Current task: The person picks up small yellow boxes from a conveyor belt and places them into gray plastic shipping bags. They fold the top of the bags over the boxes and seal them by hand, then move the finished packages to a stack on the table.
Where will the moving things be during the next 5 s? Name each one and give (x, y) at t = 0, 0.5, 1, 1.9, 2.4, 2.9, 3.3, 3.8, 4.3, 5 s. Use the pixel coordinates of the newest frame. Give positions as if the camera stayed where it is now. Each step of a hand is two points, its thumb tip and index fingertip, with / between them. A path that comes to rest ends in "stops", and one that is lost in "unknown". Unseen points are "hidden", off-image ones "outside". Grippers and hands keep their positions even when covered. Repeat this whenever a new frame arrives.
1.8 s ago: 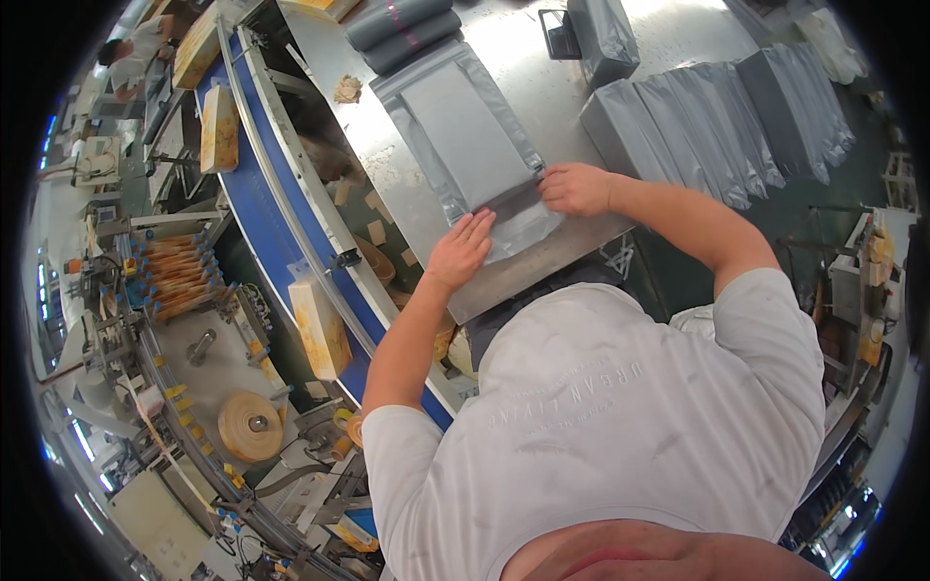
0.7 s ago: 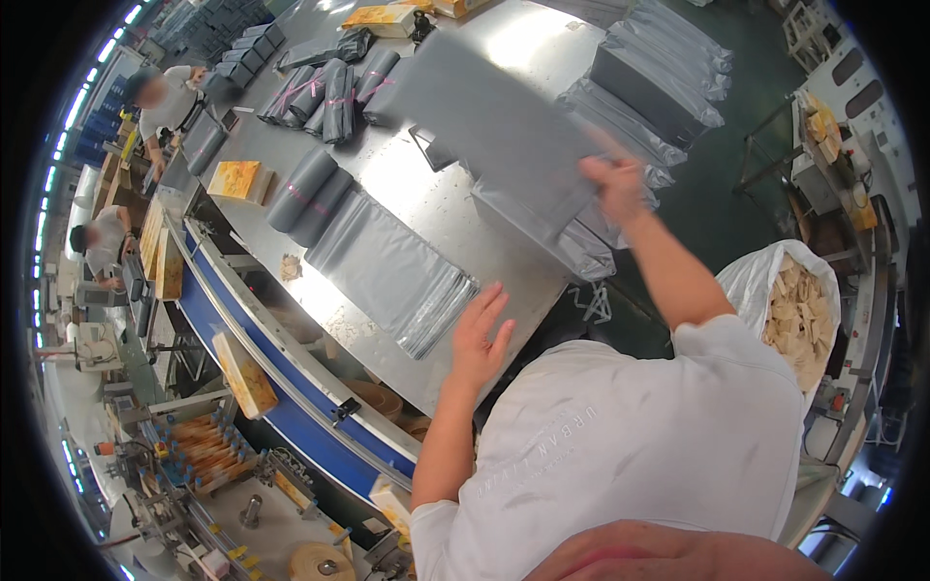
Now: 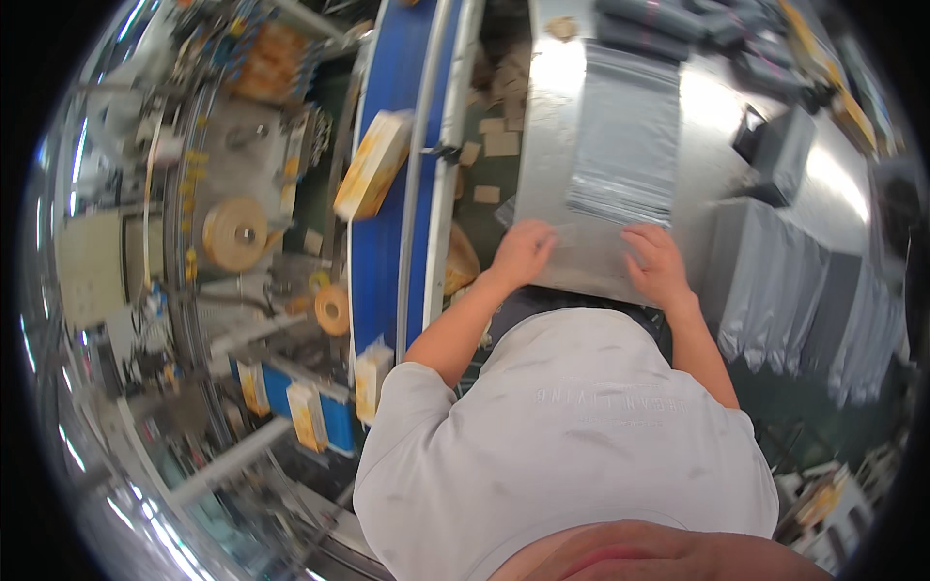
yellow floral box: (372, 381) (369, 322) (366, 153) (596, 248) (602, 239) (586, 288) hidden hidden hidden hidden
gray plastic shipping bag: (628, 134) (628, 134) (628, 134) (635, 110) (618, 117) (628, 202) (642, 169) (650, 168) (644, 179) (647, 161)
left hand: (545, 244)/(546, 232) (387, 333)/(361, 326) (374, 186)/(332, 176) (603, 183)/(618, 161) (593, 194)/(587, 178) (561, 265)/(559, 260) (579, 248)/(570, 245) (586, 254)/(587, 255) (586, 255)/(598, 248) (593, 211)/(587, 211)
right hand: (636, 254)/(633, 235) (608, 262)/(603, 230) (613, 239)/(619, 210) (656, 202)/(654, 165) (659, 201)/(663, 184) (633, 302)/(633, 304) (628, 285)/(628, 281) (603, 264)/(610, 263) (676, 346)/(674, 328) (676, 234)/(673, 239)

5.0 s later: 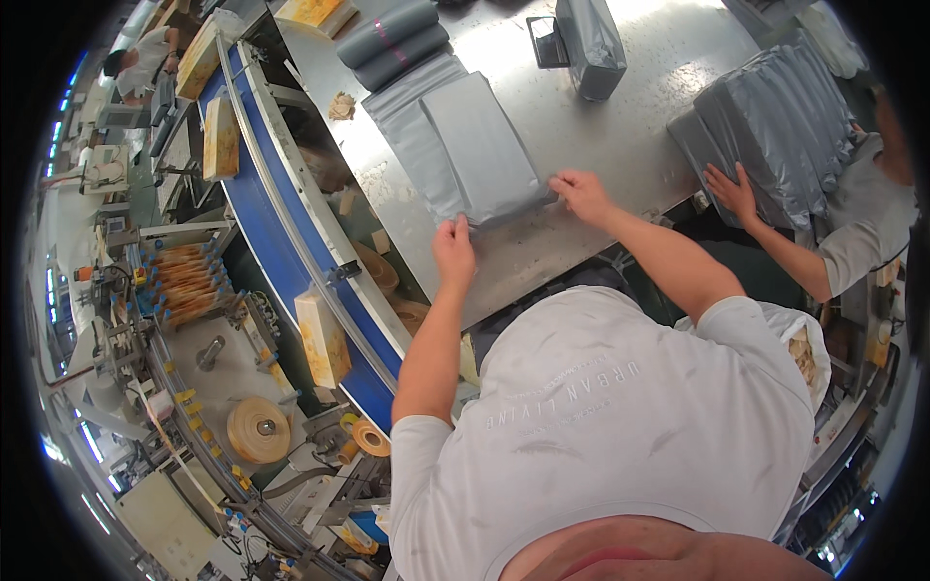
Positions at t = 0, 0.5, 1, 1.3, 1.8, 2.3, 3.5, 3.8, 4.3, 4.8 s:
gray plastic shipping bag: (482, 150) (491, 142) (695, 136) stops
yellow floral box: hidden hidden hidden hidden (438, 498) (411, 448) (520, 252) (530, 251) (516, 242) hidden
gray plastic shipping bag: (411, 145) (411, 145) (411, 145) (411, 145) (411, 145) (411, 145) (439, 124) (446, 130) (443, 136) (477, 185)
left hand: (472, 229)/(467, 233) (526, 221)/(501, 191) (532, 257)/(531, 250) (484, 278)/(481, 269) (414, 426)/(399, 429) (425, 437)/(399, 432) (476, 210)/(457, 181) (485, 190)/(452, 185) (465, 210)/(458, 212) (485, 279)/(481, 277)
right hand: (551, 188)/(553, 192) (546, 171)/(541, 159) (722, 198)/(724, 173) (671, 176)/(669, 154) (573, 250)/(555, 226) (575, 240)/(559, 218) (529, 191)/(505, 167) (536, 199)/(502, 176) (529, 187)/(531, 184) (560, 255)/(567, 252)

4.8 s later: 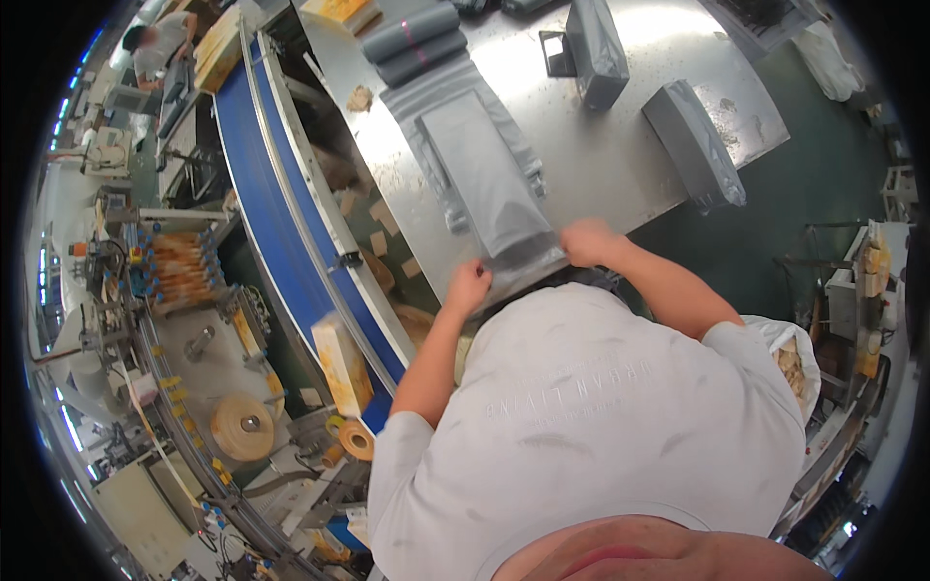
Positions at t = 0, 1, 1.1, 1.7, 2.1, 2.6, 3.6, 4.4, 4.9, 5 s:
gray plastic shipping bag: (487, 182) (491, 187) (490, 179) (475, 159) (486, 156) (684, 148) stops
yellow floral box: hidden hidden hidden hidden hidden hidden (442, 500) (376, 419) (475, 224) (511, 225)
left hand: (488, 273)/(484, 272) (483, 274)/(492, 258) (485, 269)/(496, 257) (466, 221)/(463, 231) (515, 224)/(495, 200) (566, 262)/(567, 252) (428, 439)/(420, 444) (382, 414)/(347, 413) (435, 213)/(403, 184) (474, 193)/(446, 175)
right hand: (563, 252)/(569, 249) (646, 279)/(641, 267) (605, 240)/(585, 225) (540, 191)/(541, 195) (525, 194)/(528, 173) (692, 209)/(706, 185) (573, 213)/(561, 189) (573, 222)/(566, 206) (517, 229)/(509, 186) (521, 228)/(513, 191)

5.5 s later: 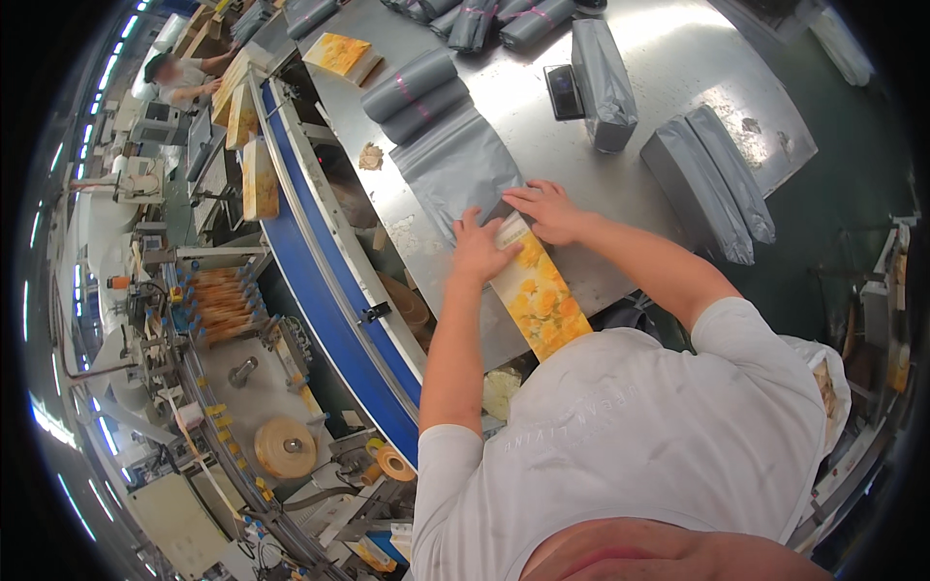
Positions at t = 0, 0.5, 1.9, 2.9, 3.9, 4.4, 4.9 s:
gray plastic shipping bag: (458, 171) (466, 183) (462, 172) (496, 218) (486, 236) stops
left hand: (511, 246)/(496, 223) (484, 264)/(482, 263) (516, 247)/(493, 227) (508, 300)/(502, 299) (511, 326)/(513, 321) (532, 320)/(533, 321) (530, 325)/(534, 326)
right hand: (538, 223)/(514, 205) (539, 218)/(533, 211) (533, 232)/(509, 209) (567, 273)/(570, 271) (512, 326)/(511, 322) (544, 316)/(546, 312) (540, 327)/(536, 317)

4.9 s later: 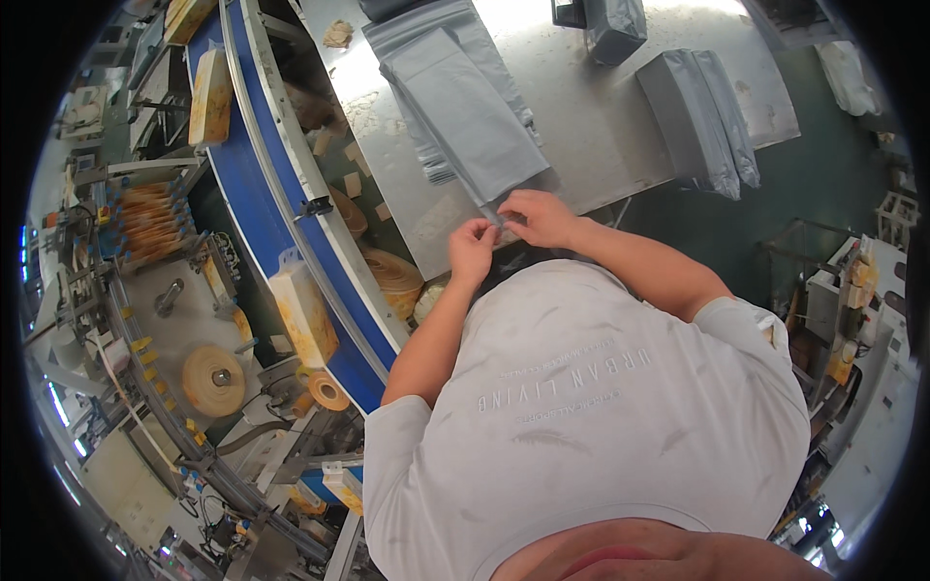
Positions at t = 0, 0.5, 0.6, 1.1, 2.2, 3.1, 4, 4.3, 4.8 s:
gray plastic shipping bag: (468, 121) (474, 123) (473, 122) (469, 128) (455, 96) (705, 121) stops
yellow floral box: hidden hidden hidden hidden hidden hidden (358, 425) (358, 425) (312, 355)
left hand: (494, 226)/(497, 228) (491, 231)/(492, 234) (498, 226)/(499, 229) (475, 243)/(475, 241) (444, 154)/(445, 166) (490, 175)/(477, 138) (479, 213)/(456, 181) (394, 296)/(361, 291) (344, 349)/(315, 346)
right hand: (509, 225)/(506, 214) (551, 237)/(556, 231) (531, 236)/(536, 224) (658, 279)/(656, 276) (521, 122)/(525, 126) (620, 202)/(620, 169) (555, 123)/(556, 84) (495, 149)/(482, 111) (516, 151)/(510, 122)

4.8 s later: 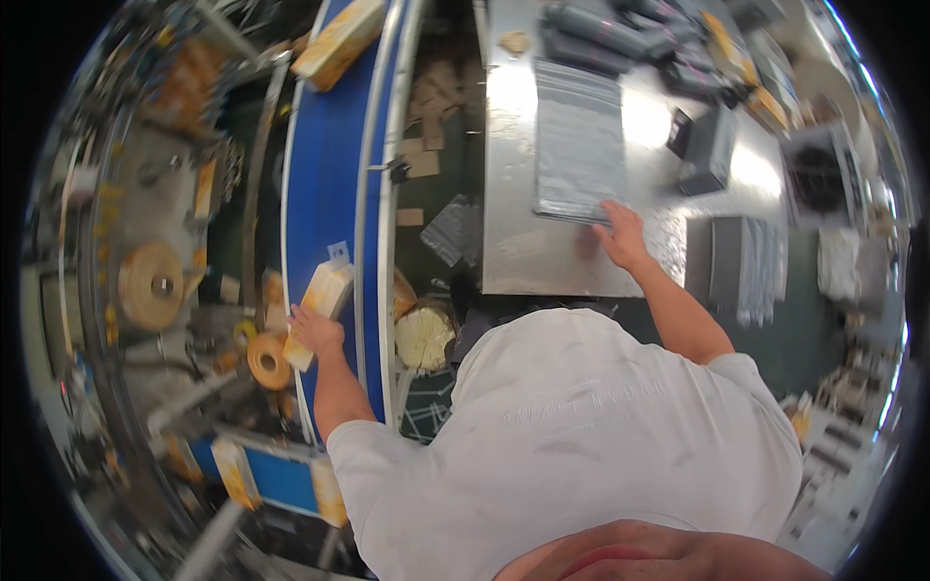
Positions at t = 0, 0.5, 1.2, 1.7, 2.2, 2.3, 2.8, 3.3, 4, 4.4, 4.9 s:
yellow floral box: (318, 311) (527, 151) (678, 249) (656, 255) (655, 262) (655, 262) hidden hidden hidden hidden hidden
gray plastic shipping bag: (578, 141) (578, 141) (577, 124) (570, 134) (583, 142) (588, 179) (589, 182) (585, 191) (593, 172) (581, 160) (649, 223)
left hand: (327, 325)/(300, 306) (426, 187)/(393, 153) (569, 205)/(567, 176) (568, 233)/(549, 202) (545, 212)/(539, 205) (536, 257)/(530, 252) (538, 266)/(528, 266) (540, 282)/(539, 281) (546, 249)/(552, 241) (549, 191)/(541, 188) (624, 287)/(634, 270)
right hand: (597, 226)/(604, 201) (600, 246)/(610, 215) (605, 217)/(602, 185) (610, 214)/(610, 194) (604, 233)/(605, 234) (605, 272)/(605, 271) (584, 281)/(586, 278) (596, 325)/(601, 326) (624, 260)/(616, 257) (614, 207)/(611, 210) (688, 265)/(685, 256)

